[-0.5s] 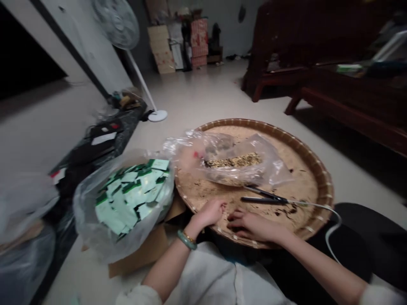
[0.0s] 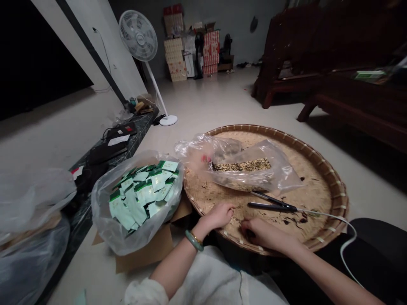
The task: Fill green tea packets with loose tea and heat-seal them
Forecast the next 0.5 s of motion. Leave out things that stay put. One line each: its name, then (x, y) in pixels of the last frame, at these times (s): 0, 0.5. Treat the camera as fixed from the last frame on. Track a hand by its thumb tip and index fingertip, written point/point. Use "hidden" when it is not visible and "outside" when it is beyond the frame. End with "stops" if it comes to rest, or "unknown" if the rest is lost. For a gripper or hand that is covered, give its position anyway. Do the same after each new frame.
left hand: (232, 211)/(238, 209) (219, 191)/(227, 187)
right hand: (255, 238)/(246, 239) (262, 225)/(255, 223)

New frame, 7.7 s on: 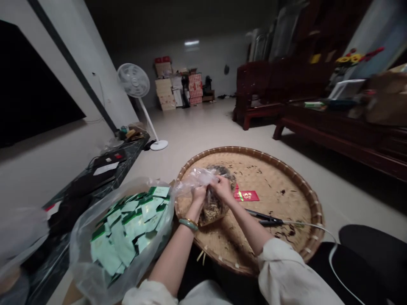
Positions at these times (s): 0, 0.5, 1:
clear plastic bag of loose tea: (211, 197) (213, 202) (203, 183)
left hand: (207, 176)/(207, 175) (216, 182)/(218, 183) (193, 168)/(192, 170)
right hand: (210, 181)/(211, 182) (214, 180)/(216, 182) (238, 189)/(234, 189)

